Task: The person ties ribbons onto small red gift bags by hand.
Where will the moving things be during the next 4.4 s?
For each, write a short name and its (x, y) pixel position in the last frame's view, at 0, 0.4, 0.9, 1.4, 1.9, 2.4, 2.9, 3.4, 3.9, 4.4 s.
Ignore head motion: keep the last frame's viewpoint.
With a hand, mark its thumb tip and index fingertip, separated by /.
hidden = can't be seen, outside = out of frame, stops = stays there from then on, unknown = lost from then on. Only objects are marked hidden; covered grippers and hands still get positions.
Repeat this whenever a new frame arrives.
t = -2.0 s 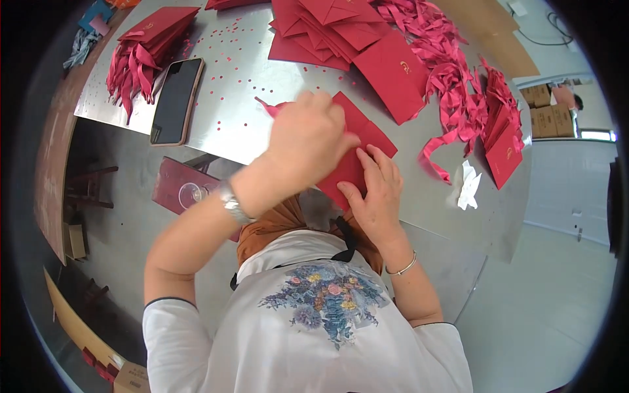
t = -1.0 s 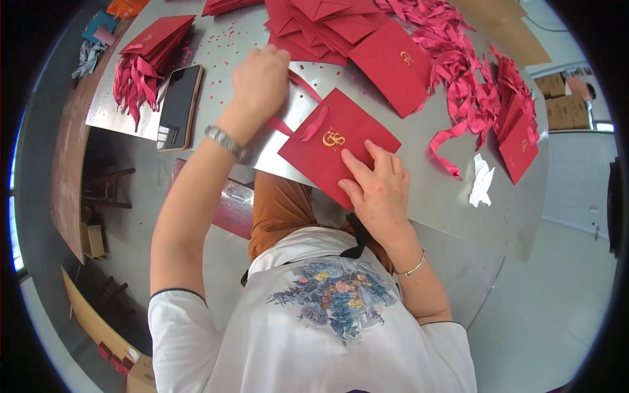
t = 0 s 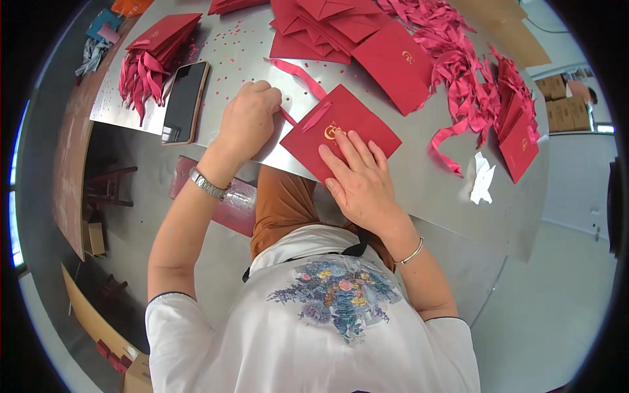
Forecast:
red paper gift bag with gold logo: (340, 136) (350, 134) (360, 152) (346, 138) (340, 144) (335, 157) (333, 165) (338, 178) stops
pink satin ribbon: (316, 110) (321, 94) (310, 69) (297, 121) (292, 91) (278, 87) (294, 85) (288, 96) stops
pink satin ribbon: (438, 141) (438, 141) (432, 140) (451, 149) (436, 151) (424, 152) (423, 151) (425, 154) (385, 197) (375, 190)
left hand: (270, 106)/(273, 105) (288, 149)/(300, 135) (345, 120)/(373, 108) (337, 110)/(353, 90) (288, 156)/(305, 149) (339, 124)/(330, 109) (337, 132)/(340, 117) (336, 138)/(339, 126) (337, 143)/(340, 130) (335, 142)/(340, 131)
right hand: (329, 178)/(325, 148) (332, 180)/(333, 145) (445, 176)/(453, 160) (471, 188)/(478, 165) (432, 164)/(434, 150) (362, 129)/(362, 128) (353, 128)/(362, 137) (354, 136)/(357, 141) stops

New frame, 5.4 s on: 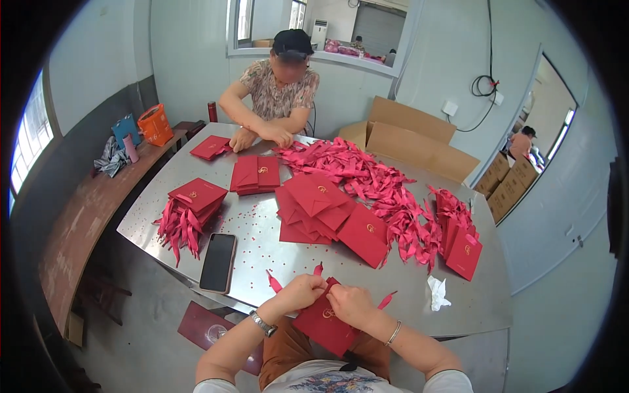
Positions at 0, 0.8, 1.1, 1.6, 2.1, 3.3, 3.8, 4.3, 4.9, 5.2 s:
red paper gift bag with gold logo: (328, 320) (324, 316) (328, 322) (330, 318) (333, 321) (328, 331) (325, 333) (328, 326) stops
pink satin ribbon: (275, 284) (291, 291) (276, 285) (278, 283) (286, 283) (300, 284) (302, 284) (299, 278) stops
pink satin ribbon: (384, 301) (312, 278) (331, 294) (360, 302) (364, 319) (341, 298) (330, 288) (338, 288) (330, 282) (327, 278)
left hand: (323, 291)/(325, 290) (280, 261)/(280, 257) (301, 311)/(296, 302) (299, 309)/(292, 302) (306, 312)/(300, 306) (311, 316)/(311, 311) (311, 315)/(311, 309) (311, 305)/(312, 301) stops
right hand: (329, 296)/(334, 295) (334, 297)/(327, 280) (340, 298)/(332, 285) (406, 315)/(402, 305) (380, 361)/(371, 342) (326, 316)/(329, 315) (324, 314)/(328, 315) (323, 308)/(327, 308) (322, 307)/(326, 309) (323, 303)/(327, 303)

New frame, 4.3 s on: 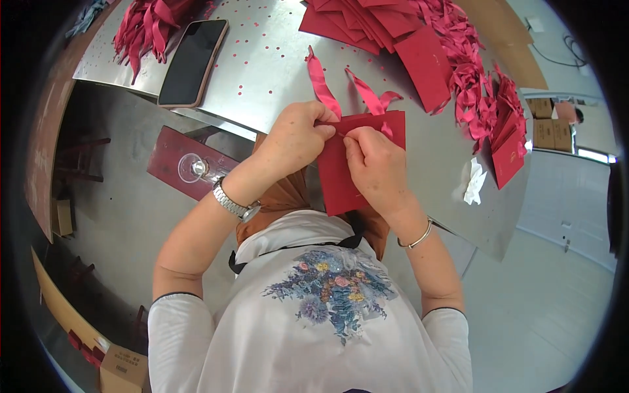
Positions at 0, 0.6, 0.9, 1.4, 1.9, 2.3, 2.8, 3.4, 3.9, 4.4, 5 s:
red paper gift bag with gold logo: (347, 169) (346, 172) (345, 172) (355, 166) (347, 166) (343, 170) (355, 144) (374, 113) (366, 120) (361, 120) (372, 115)
pink satin ribbon: (320, 84) (320, 86) (321, 86) (318, 81) (320, 83) (316, 79) (312, 81) (341, 70) (333, 69) (329, 70) (344, 57)
pink satin ribbon: (379, 116) (367, 104) (364, 96) (373, 99) (369, 96) (353, 82) (365, 101) (386, 107) (384, 111) (383, 123) (335, 95)
left hand: (329, 129)/(330, 125) (329, 130)/(329, 125) (328, 128)/(330, 122) (328, 122)/(332, 123) (329, 122)/(331, 124) (329, 119)/(331, 117) (332, 116)/(336, 124) (320, 120)/(324, 117) (319, 121)/(323, 118) (312, 116)/(316, 115) (263, 42)/(262, 38)
right hand: (347, 139)/(354, 141) (345, 137)/(349, 141) (348, 132)/(352, 132) (353, 138)/(357, 137) (348, 131)/(352, 132) (343, 125)/(348, 124) (343, 133)/(347, 132) (355, 143)/(366, 132) (382, 124)/(383, 137) (398, 130)/(389, 126) (381, 133)/(368, 131)

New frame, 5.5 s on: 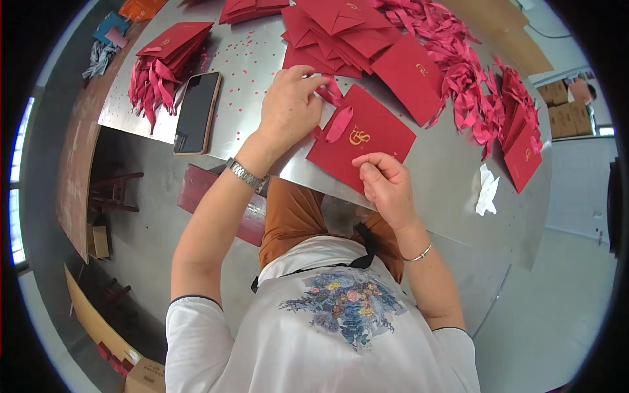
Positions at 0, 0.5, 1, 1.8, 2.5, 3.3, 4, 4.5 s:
red paper gift bag with gold logo: (361, 140) (356, 145) (366, 142) (529, 163) (525, 177) stops
red paper gift bag with gold logo: (410, 79) (410, 79) (410, 79) (410, 79) (413, 81) (367, 133) (355, 163) (352, 167)
pink satin ribbon: (331, 91) (322, 97) (332, 92) (560, 152) (544, 147) hidden hidden hidden
pink satin ribbon: (338, 124) (324, 131) (337, 124) (550, 148) (544, 165) hidden hidden hidden
pink satin ribbon: hidden hidden hidden (457, 114) (458, 107) (456, 119) (425, 121) (420, 118)
left hand: (315, 93)/(328, 82) (301, 89)/(305, 87) (323, 156)/(308, 148) (406, 149)/(403, 127) (384, 79)/(379, 86) (329, 133)/(329, 112) (356, 134)/(356, 118) (352, 136)/(352, 123)
right hand: (362, 166)/(353, 166) (360, 170)/(352, 169) (363, 176)/(357, 172) (540, 188)/(537, 179) (442, 130)/(439, 115) (411, 146)/(411, 142) (378, 137)/(379, 134) (375, 135)/(378, 138)

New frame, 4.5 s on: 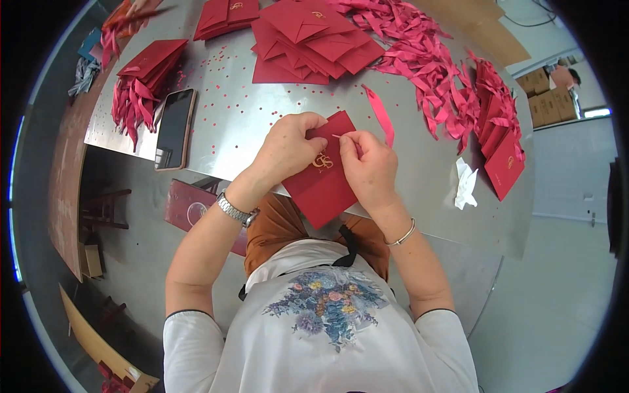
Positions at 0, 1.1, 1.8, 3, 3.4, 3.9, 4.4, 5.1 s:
red paper gift bag with gold logo: (322, 172) (322, 187) (320, 184) (323, 194) (313, 188) (321, 186) (331, 187) (337, 190)
pink satin ribbon: (382, 118) (383, 119) (378, 120) (382, 117) (378, 120) (322, 141) (345, 151) (360, 166)
left hand: (322, 142)/(322, 129) (320, 152)/(320, 142) (321, 154)/(322, 143) (320, 152)/(323, 144) (316, 147)/(323, 142) (259, 122)/(258, 120) (281, 177)/(277, 165) (290, 177)/(283, 174)
right hand: (344, 139)/(347, 141) (333, 150)/(341, 154) (341, 147)/(345, 147) (329, 146)/(335, 147) (326, 152)/(334, 149) (325, 158)/(329, 132) (409, 122)/(411, 122) (387, 131)/(389, 129)

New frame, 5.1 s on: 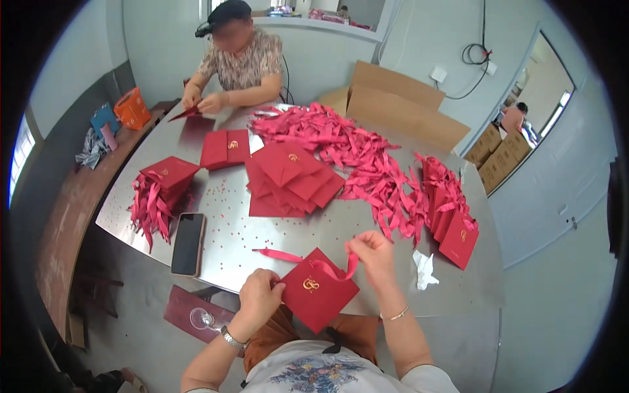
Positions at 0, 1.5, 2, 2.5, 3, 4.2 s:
red paper gift bag with gold logo: (317, 290) (323, 287) (325, 285) (326, 288) (325, 288) (326, 280)
pink satin ribbon: (334, 272) (319, 257) (320, 256) (330, 257) (328, 258) (313, 249)
left hand: (281, 285)/(275, 283) (292, 283)/(291, 278) (291, 282)/(289, 278) (300, 280)/(297, 274) (298, 282)/(298, 274) (299, 274)/(301, 264)
right hand: (350, 242)/(352, 241) (303, 284)/(306, 284) (303, 282)/(306, 283) (321, 282)/(320, 276) (313, 282)/(314, 278) (303, 270)/(304, 267)

